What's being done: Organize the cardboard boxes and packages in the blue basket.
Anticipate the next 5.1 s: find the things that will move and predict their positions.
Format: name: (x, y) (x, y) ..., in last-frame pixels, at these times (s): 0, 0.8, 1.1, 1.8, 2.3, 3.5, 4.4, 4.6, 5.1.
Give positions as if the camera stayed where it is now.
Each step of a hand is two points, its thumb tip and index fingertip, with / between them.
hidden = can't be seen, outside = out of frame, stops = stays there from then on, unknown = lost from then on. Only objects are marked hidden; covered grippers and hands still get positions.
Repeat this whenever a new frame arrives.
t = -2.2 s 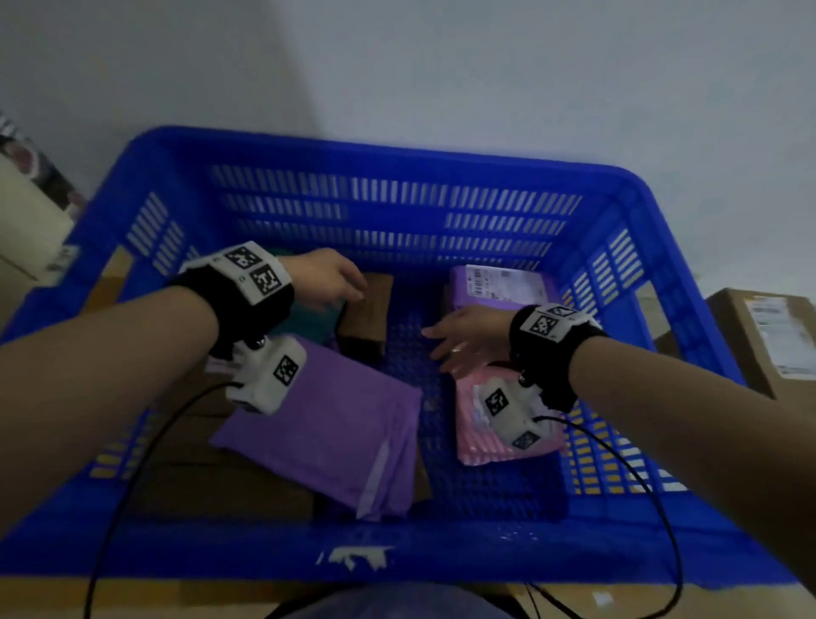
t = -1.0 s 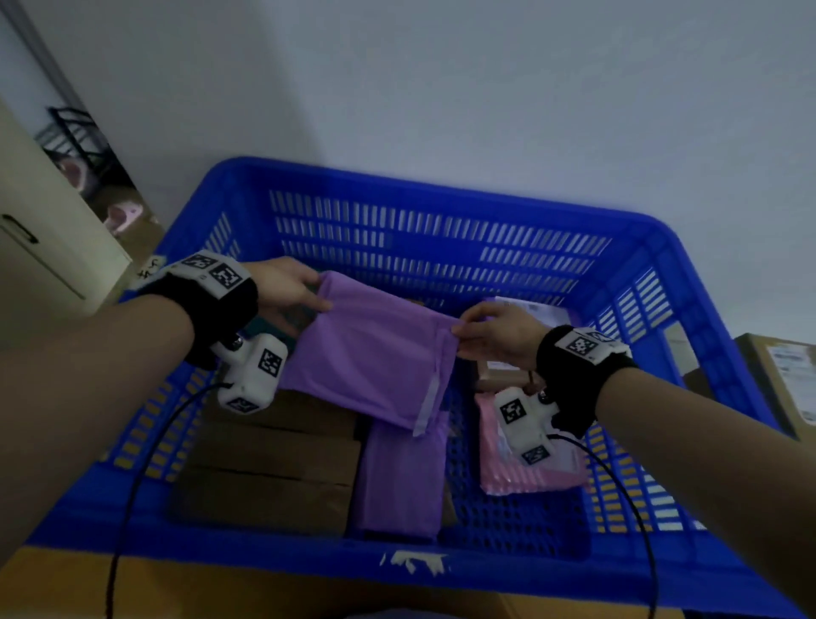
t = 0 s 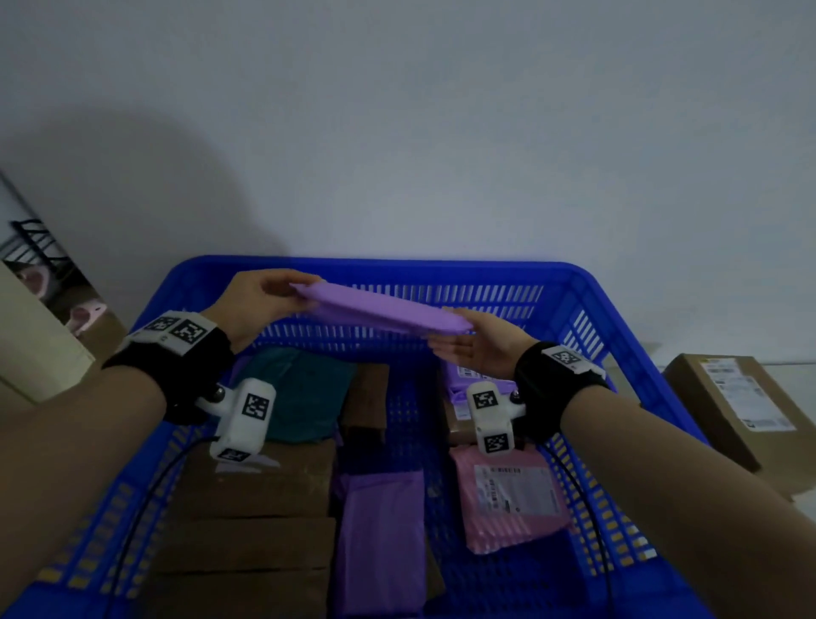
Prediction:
large flat purple mailer: (380, 310) (408, 364) (478, 434) (501, 479) (491, 502) stops
small thick purple package: (381, 541) (381, 541) (381, 541) (381, 541) (381, 541) (389, 490) (408, 335) (409, 336) (447, 378)
left hand: (311, 306)/(326, 288) (359, 360)/(347, 334) (425, 420)/(424, 410) (464, 475)/(454, 473) (405, 418)/(407, 420) (375, 410)/(381, 408) (366, 304)/(360, 349) (370, 324)/(361, 345) (409, 366)/(403, 373)
right hand: (446, 314)/(435, 322) (467, 375)/(476, 342) (512, 428)/(534, 398) (504, 471)/(535, 435) (474, 437)/(476, 427) (405, 450)/(413, 446) (381, 377)/(377, 326) (368, 388)/(368, 336) (488, 367)/(496, 357)

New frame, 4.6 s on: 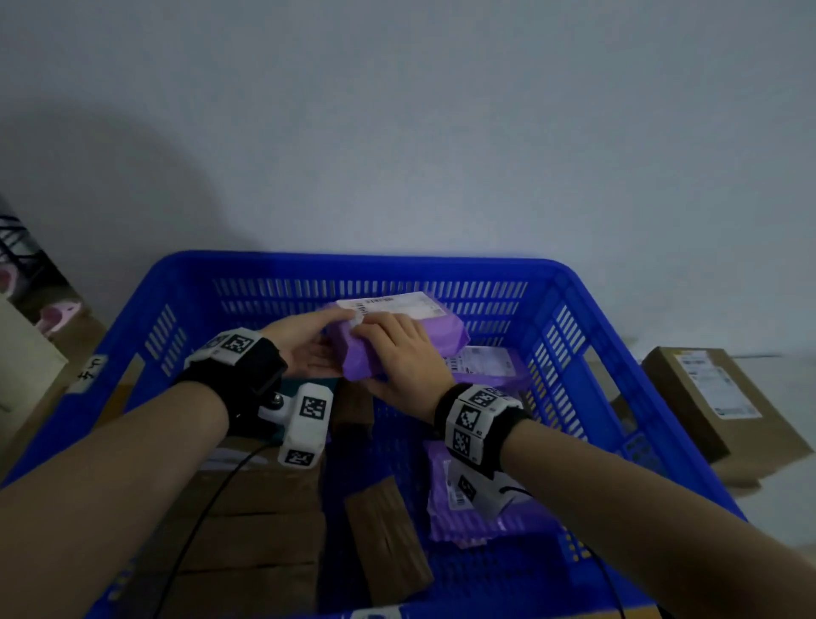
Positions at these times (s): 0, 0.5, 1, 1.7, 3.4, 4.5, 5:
small thick purple package: (398, 329) (436, 372) (493, 439) (498, 443) (497, 456) stops
slim brown cardboard box: (388, 539) (388, 539) (388, 539) (388, 539) (380, 469) (369, 288) (374, 277)
left hand: (359, 319)/(349, 340) (398, 360)/(391, 367) (451, 444)/(450, 447) (448, 439)/(454, 428) (355, 438)/(345, 451) (369, 279)/(351, 260) (351, 283)/(360, 292)
right hand: (357, 382)/(357, 331) (475, 361)/(482, 352) (510, 436)/(530, 430) (509, 452)/(517, 422) (409, 463)/(400, 465) (350, 296)/(385, 277) (399, 280)/(407, 256)

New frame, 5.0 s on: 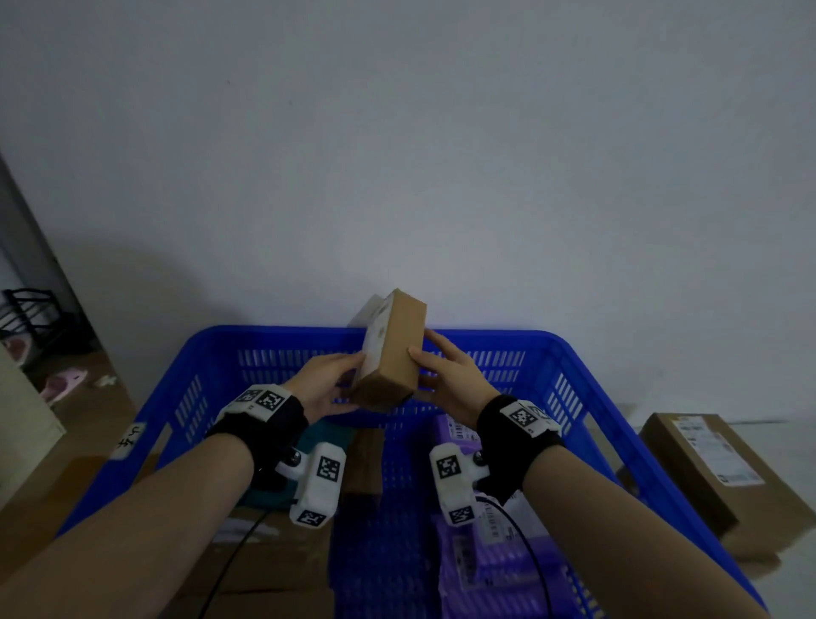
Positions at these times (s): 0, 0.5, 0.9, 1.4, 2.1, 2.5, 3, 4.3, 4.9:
slim brown cardboard box: (389, 350) (398, 364) (411, 447) (409, 500) (405, 472) stops
small brown cardboard box: (365, 463) (365, 463) (365, 463) (365, 463) (365, 463) (366, 451) (365, 451) (381, 385) (387, 376)
left hand: (367, 355)/(375, 362) (375, 380)/(369, 358) (392, 471)/(395, 442) (388, 513)/(387, 496) (393, 503)/(401, 480) (363, 490)/(365, 469) (353, 482)/(343, 477) (357, 388)/(356, 383) (361, 374)/(358, 347)
right hand: (410, 352)/(417, 330) (417, 377)/(416, 355) (404, 480)/(426, 435) (399, 540)/(430, 482) (412, 494)/(417, 467) (397, 483)/(400, 452) (376, 481)/(380, 463) (412, 398)/(403, 379) (415, 390)/(405, 368)

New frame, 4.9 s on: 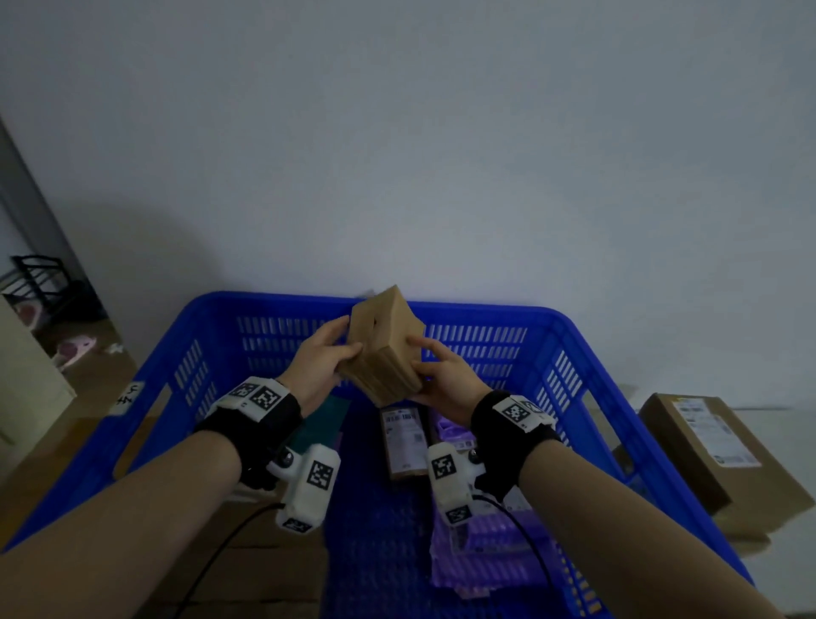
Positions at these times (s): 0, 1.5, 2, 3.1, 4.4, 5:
small brown cardboard box: (385, 346) (377, 363) (392, 387) (408, 500) (403, 522) (403, 522)
teal mailer: (321, 424) (321, 424) (321, 424) (321, 424) (300, 412) (285, 406)
left hand: (359, 342)/(357, 316) (354, 385)/(366, 319) (373, 395)/(352, 367) (389, 518)/(382, 500) (290, 417)/(296, 401) (279, 422)/(283, 408)
right hand: (413, 361)/(403, 339) (396, 382)/(395, 321) (404, 404)/(413, 382) (427, 512)/(424, 514) (335, 420)/(360, 408) (308, 418)/(313, 411)

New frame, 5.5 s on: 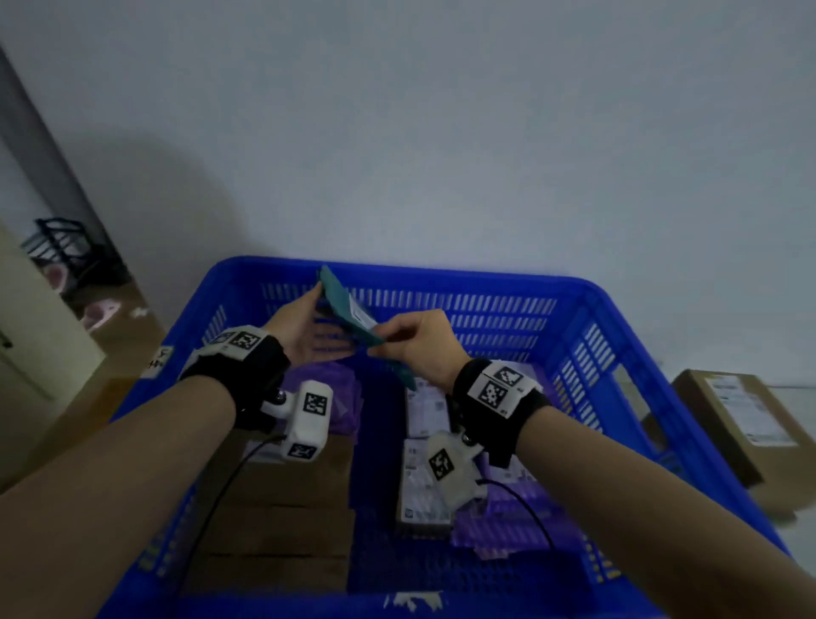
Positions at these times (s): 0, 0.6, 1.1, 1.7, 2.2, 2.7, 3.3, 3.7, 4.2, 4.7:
teal mailer: (360, 322) (411, 324) (486, 365) (517, 447) stops
wrinkled purple mailer: (325, 393) (325, 393) (325, 393) (325, 393) (325, 393) (325, 393) (306, 374) (310, 373) (334, 352) (386, 321)
left hand: (328, 281)/(346, 312) (391, 333)/(399, 315) (458, 370)/(464, 351) (475, 448)/(475, 445) (483, 457)/(479, 448) (381, 384)/(379, 378) (267, 398)/(259, 403) (268, 399)/(251, 400) (283, 366)/(278, 377) (363, 348)/(349, 300)
right hand: (371, 354)/(375, 341) (466, 348)/(472, 316) (514, 378)/(543, 349) (543, 443)/(570, 415) (549, 442)/(548, 416) (439, 387)/(449, 366) (331, 407)/(349, 389) (346, 398)/(350, 391) (383, 373)/(382, 367) (443, 329)/(452, 313)

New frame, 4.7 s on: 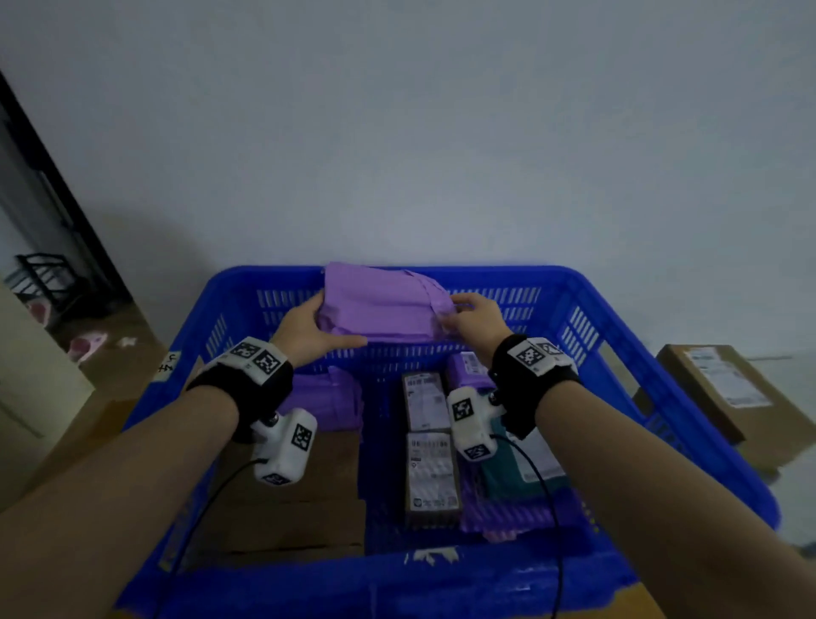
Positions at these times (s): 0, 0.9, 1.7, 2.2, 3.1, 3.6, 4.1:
wrinkled purple mailer: (385, 304) (411, 309) (480, 481) (503, 521) (534, 536) (539, 522) (547, 539)
left hand: (363, 341)/(346, 298) (365, 303)/(359, 297) (423, 472)/(424, 468) (442, 536)/(456, 528) (481, 533)/(478, 542) (503, 513)/(529, 498) (546, 552)/(557, 539)
right hand: (437, 318)/(444, 304) (469, 316)/(469, 300) (538, 473)/(536, 478) (550, 511)/(564, 500) (540, 471)/(484, 446) (540, 469)/(484, 442) (538, 460)/(487, 436)

